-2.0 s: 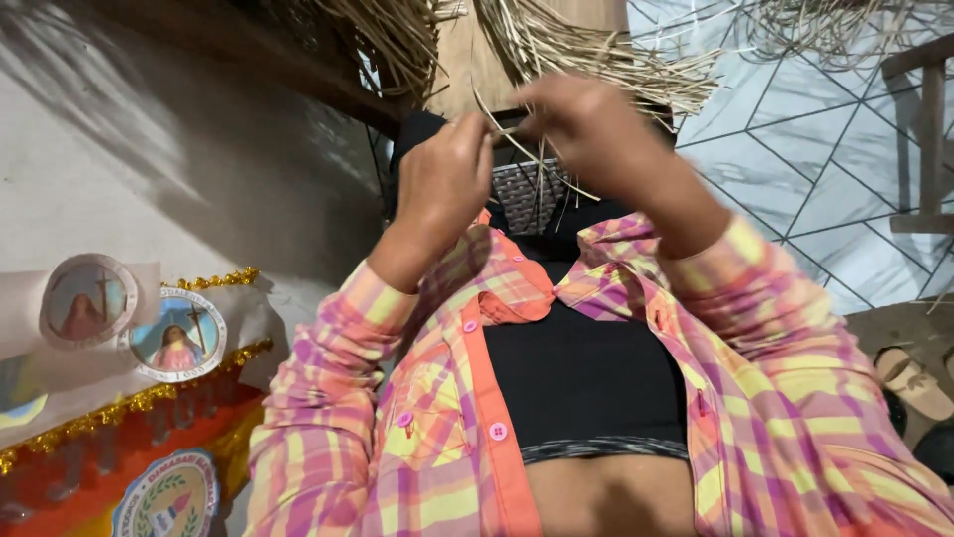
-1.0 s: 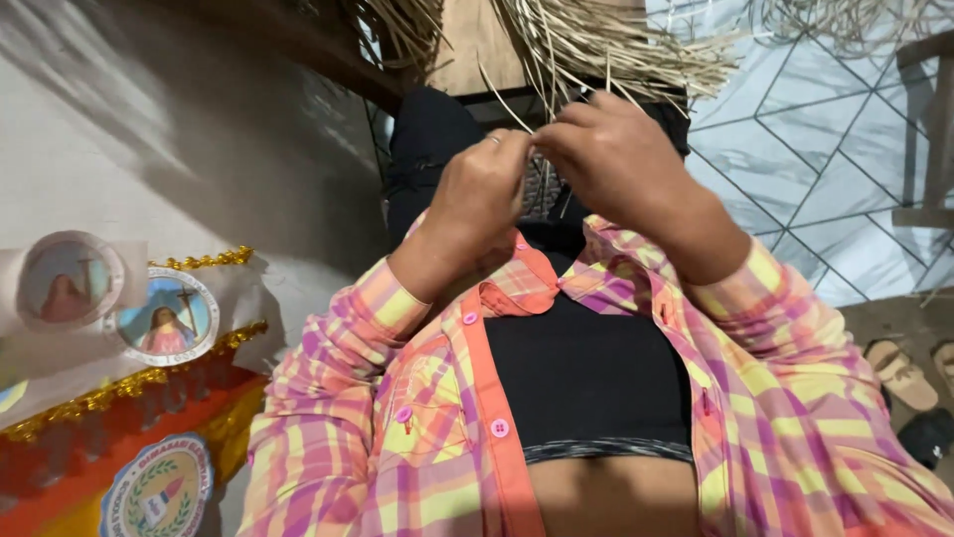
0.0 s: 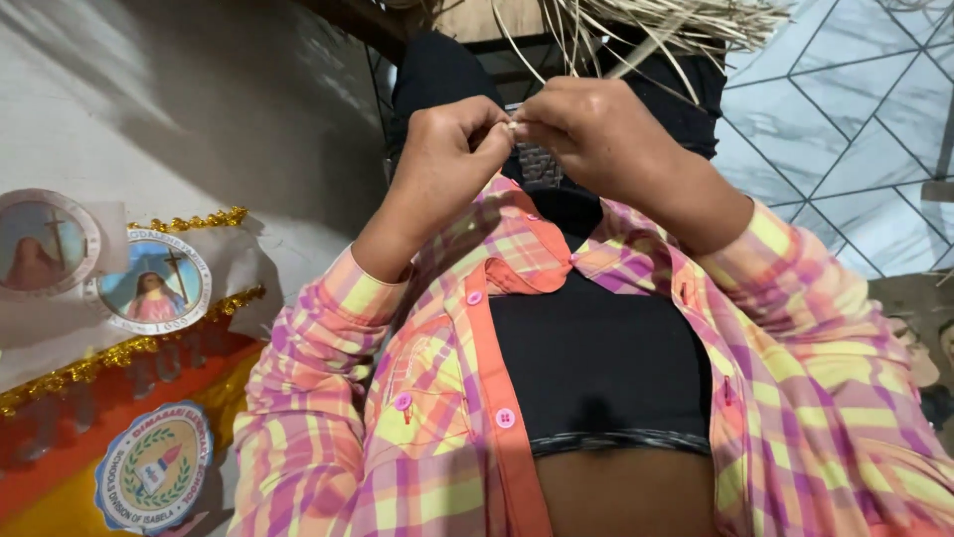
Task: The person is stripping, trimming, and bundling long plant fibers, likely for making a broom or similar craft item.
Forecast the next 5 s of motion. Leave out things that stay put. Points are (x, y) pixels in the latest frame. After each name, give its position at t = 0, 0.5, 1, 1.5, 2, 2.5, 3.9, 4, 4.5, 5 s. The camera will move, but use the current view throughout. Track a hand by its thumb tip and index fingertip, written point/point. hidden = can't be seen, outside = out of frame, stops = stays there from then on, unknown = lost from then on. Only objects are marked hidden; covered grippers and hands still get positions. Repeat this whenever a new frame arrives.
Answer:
long dried fiber strip: (514, 125) (500, 81) (489, 135) (523, 156) (526, 159) (559, 92) (492, 124) (494, 127) (492, 112) (515, 75)
left hand: (504, 130)/(498, 151) (347, 105)/(350, 107) (506, 79)/(533, 74) (473, 45)/(482, 40) (447, 34)/(456, 29) (485, 48)/(460, 6) outside outside (371, 41)/(376, 34) (512, 114)/(524, 129)
right hand: (520, 132)/(518, 118) (645, 75)/(654, 91) (530, 212)/(555, 218) (593, 270)/(616, 272) (611, 268)/(606, 256) (614, 129)/(600, 141) (569, 281)/(577, 277) (580, 275)/(583, 270) (609, 162)/(613, 160) (596, 159)/(593, 148)

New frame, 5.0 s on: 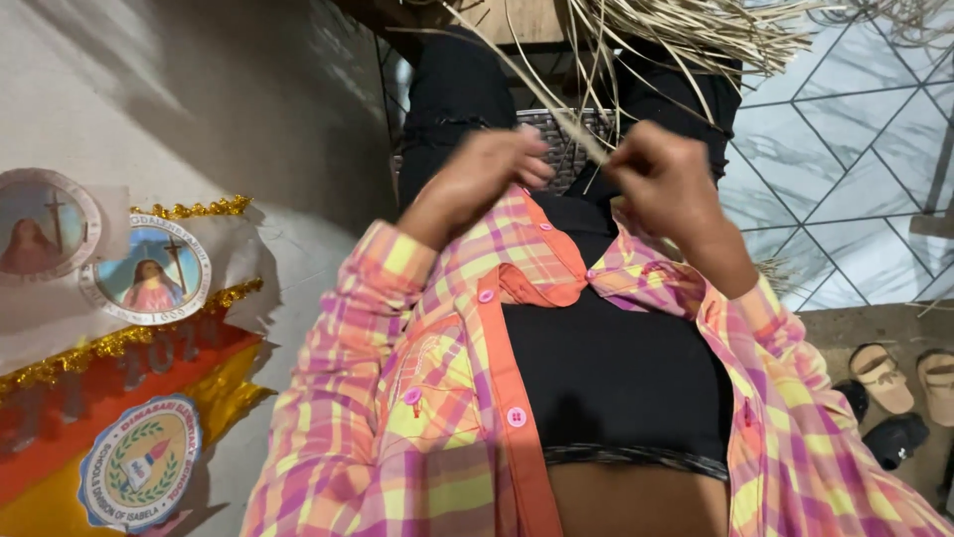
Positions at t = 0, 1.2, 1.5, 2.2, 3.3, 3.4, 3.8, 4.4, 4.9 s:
long dried fiber strip: (537, 90) (460, 77) (496, 21) (496, 21) (579, 96) (575, 93) (569, 30) stops
long dried fiber strip: hidden (571, 63) (557, 75) (560, 187) (703, 170) (724, 167) (710, 113) (605, 113) (641, 142)
left hand: (528, 128)/(539, 142) (479, 97)/(438, 67) (500, 98)/(495, 49) (628, 160)/(646, 145) (489, 167)/(503, 131) (469, 160)/(474, 157) (628, 157)/(644, 90) (582, 133)/(590, 129) (584, 184)/(589, 202)
right hand: (610, 179)/(609, 169) (577, 128)/(563, 105) (567, 123)/(562, 120) (610, 152)/(604, 144) (826, 130)/(788, 131) (799, 146)/(767, 144) (801, 59)/(764, 63) (621, 119)/(614, 116) (709, 53)/(703, 48)

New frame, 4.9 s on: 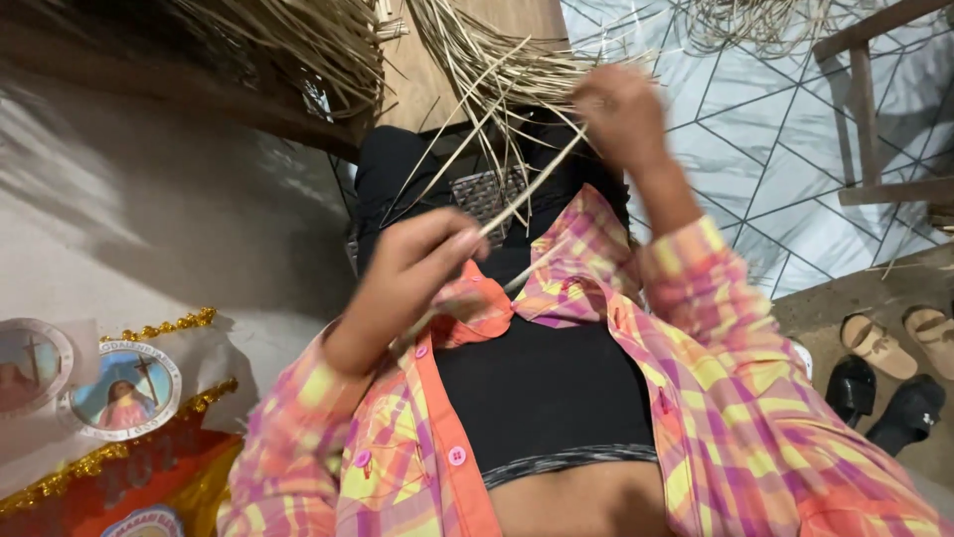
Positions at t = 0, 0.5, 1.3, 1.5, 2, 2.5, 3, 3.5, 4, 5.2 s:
long dried fiber strip: (529, 188) (498, 194) (461, 177) (441, 158) (596, 192) (569, 155) (390, 161) (643, 93) (481, 181) (538, 112)
left hand: (471, 232)/(482, 246) (491, 207)/(488, 231) (333, 279)/(343, 302) (390, 204)/(422, 200) (615, 231)/(598, 222) outside (517, 184)/(508, 178) (365, 152)/(356, 137) (420, 47)/(437, 60) (455, 117)/(464, 109)
right hand: (573, 108)/(568, 105) (514, 198)/(497, 188) (683, 58)/(673, 60) (766, 19)/(749, 0) (615, 231)/(608, 235) (619, 198)/(618, 198) (558, 191)/(548, 192) (682, 122)/(674, 120) (511, 281)/(530, 287) (617, 174)/(621, 167)

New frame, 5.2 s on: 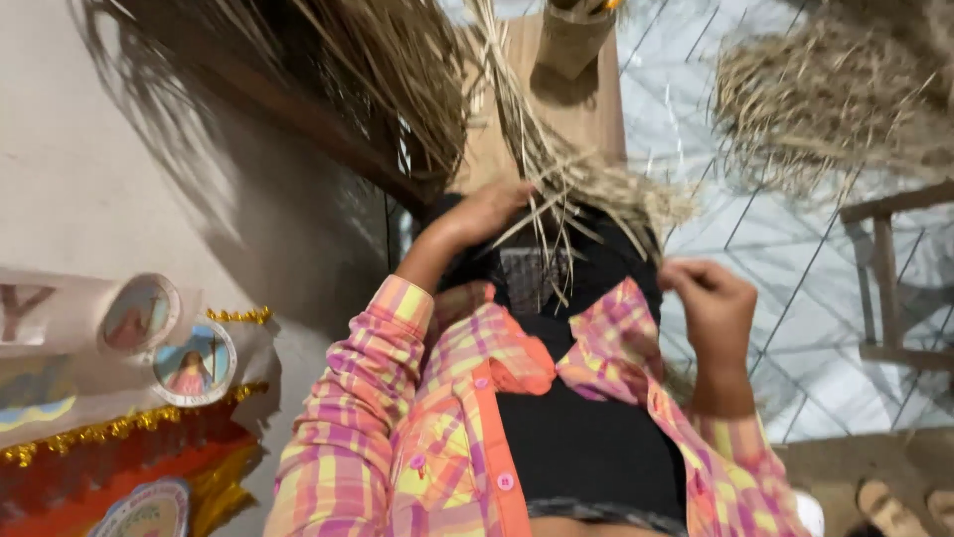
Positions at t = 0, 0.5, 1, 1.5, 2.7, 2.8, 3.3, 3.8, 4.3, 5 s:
long dried fiber strip: (596, 201) (527, 168) (491, 213) (502, 207) hidden hidden hidden hidden hidden hidden
long dried fiber strip: hidden hidden hidden (565, 223) (632, 215) (603, 199) (554, 235) (581, 238) (555, 257) (527, 224)
left hand: (524, 191)/(532, 185) (510, 197)/(514, 198) (492, 225)/(483, 220) (496, 259)/(470, 206) (575, 261)/(597, 262) (558, 249)/(576, 253) (547, 246)/(542, 249) (504, 281)/(498, 302) (542, 258)/(532, 262) (559, 219)/(597, 230)
right hand: (658, 268)/(663, 264) (555, 298)/(562, 302) (569, 306)/(566, 307) (583, 247)/(572, 241) (750, 120)/(754, 134) (699, 152)/(713, 165) (553, 236)/(556, 237) (690, 180)/(684, 183) (562, 264)/(562, 256) (551, 282)/(563, 290)

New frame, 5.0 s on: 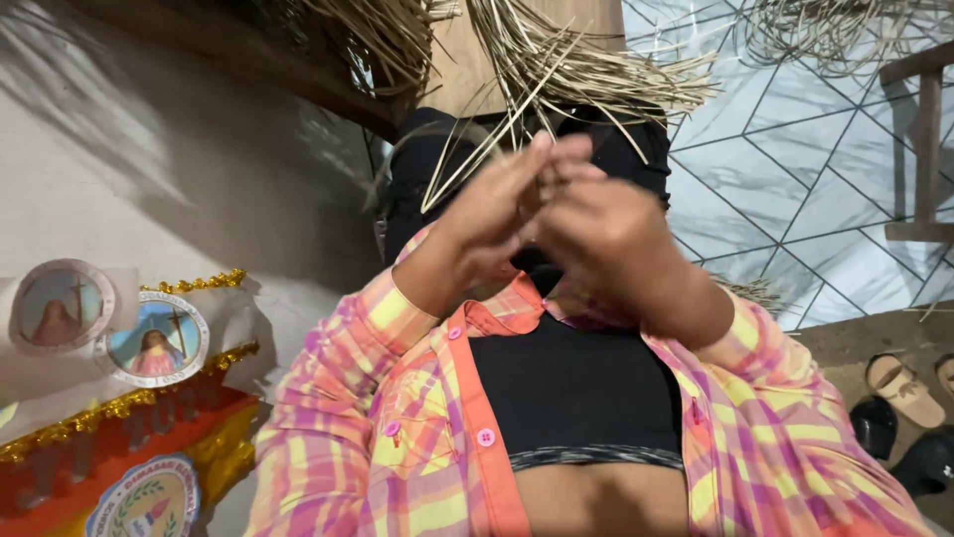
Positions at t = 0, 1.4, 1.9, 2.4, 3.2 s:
long dried fiber strip: (499, 152) (564, 111) (548, 116) (587, 91) (491, 140)
right hand: (531, 219)/(546, 227) (632, 195)/(639, 186) (633, 220)/(638, 207) (590, 176)/(604, 172) (560, 218)/(567, 210)

